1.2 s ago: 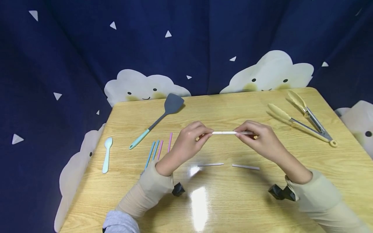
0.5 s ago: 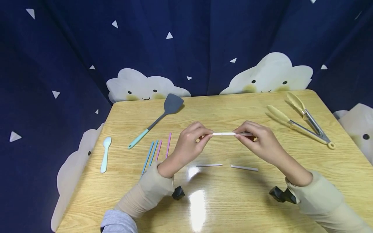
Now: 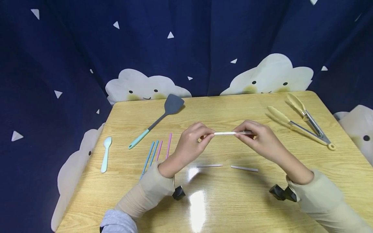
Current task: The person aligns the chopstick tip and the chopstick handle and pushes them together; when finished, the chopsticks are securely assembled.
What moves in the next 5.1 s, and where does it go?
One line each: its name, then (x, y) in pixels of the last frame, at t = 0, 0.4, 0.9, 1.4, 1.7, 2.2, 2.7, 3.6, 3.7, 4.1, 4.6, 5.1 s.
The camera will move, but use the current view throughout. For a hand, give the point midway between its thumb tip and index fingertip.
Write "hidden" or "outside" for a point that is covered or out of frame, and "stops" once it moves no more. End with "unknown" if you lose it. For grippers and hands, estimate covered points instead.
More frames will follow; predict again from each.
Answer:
white chopstick: (225, 133) (225, 135) (224, 132) (222, 133) (220, 134) (219, 136) (204, 135) (139, 153) (139, 156) (139, 164) (141, 170) (142, 169)
white chopstick handle: (245, 168) (245, 168) (245, 168) (245, 168) (245, 168) (245, 168) (245, 168) (245, 168) (244, 167) (243, 166) (243, 155) (243, 147)
left hand: (215, 134) (215, 137) (214, 136) (215, 136) (214, 136) (212, 139) (194, 142) (139, 159) (139, 161) (140, 169) (140, 176) (172, 157)
right hand: (236, 135) (236, 138) (233, 136) (234, 137) (233, 137) (232, 140) (244, 137) (253, 170) (254, 171) (254, 168) (254, 158) (253, 150)

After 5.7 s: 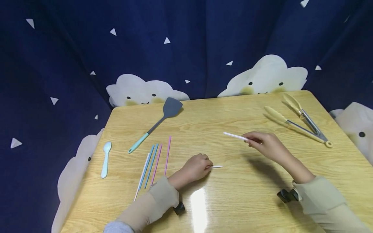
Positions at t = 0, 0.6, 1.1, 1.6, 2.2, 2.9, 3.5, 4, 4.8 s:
white chopstick tip: (211, 167) (210, 162) (206, 141) (204, 135) (205, 136) (204, 138) (206, 137) (204, 138) (201, 139)
white chopstick handle: (237, 137) (234, 135) (235, 134) (235, 134) (234, 135) (231, 137) (231, 137) (229, 138) (229, 133)
left hand: (213, 168) (211, 162) (207, 141) (204, 136) (205, 137) (204, 138) (206, 138) (205, 139) (192, 141)

